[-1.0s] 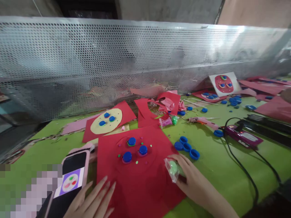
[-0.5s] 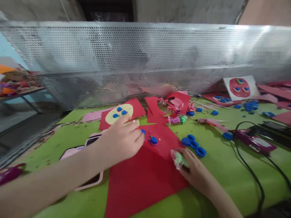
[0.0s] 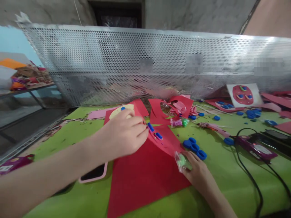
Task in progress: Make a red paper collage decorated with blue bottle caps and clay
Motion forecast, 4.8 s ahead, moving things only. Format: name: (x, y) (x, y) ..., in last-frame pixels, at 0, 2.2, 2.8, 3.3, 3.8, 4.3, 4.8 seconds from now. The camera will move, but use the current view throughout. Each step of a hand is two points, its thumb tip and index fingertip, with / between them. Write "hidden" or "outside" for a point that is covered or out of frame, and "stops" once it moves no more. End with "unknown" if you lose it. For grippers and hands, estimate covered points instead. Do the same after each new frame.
small plastic bag of light green clay: (183, 162) (159, 172) (162, 177) (164, 186) (164, 175) (166, 177) (172, 173)
right hand: (184, 164)/(178, 154) (161, 182)/(158, 162) (156, 186)/(157, 163) (159, 198)/(157, 172) (166, 199)/(162, 164) (166, 197)/(161, 166) (171, 184)/(168, 162)

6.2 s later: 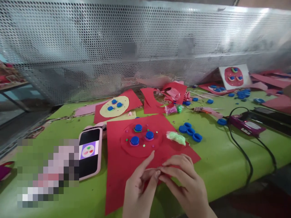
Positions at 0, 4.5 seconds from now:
left hand: (160, 170)/(154, 154) (156, 155)/(158, 161)
right hand: (163, 171)/(161, 171) (168, 153)/(168, 140)

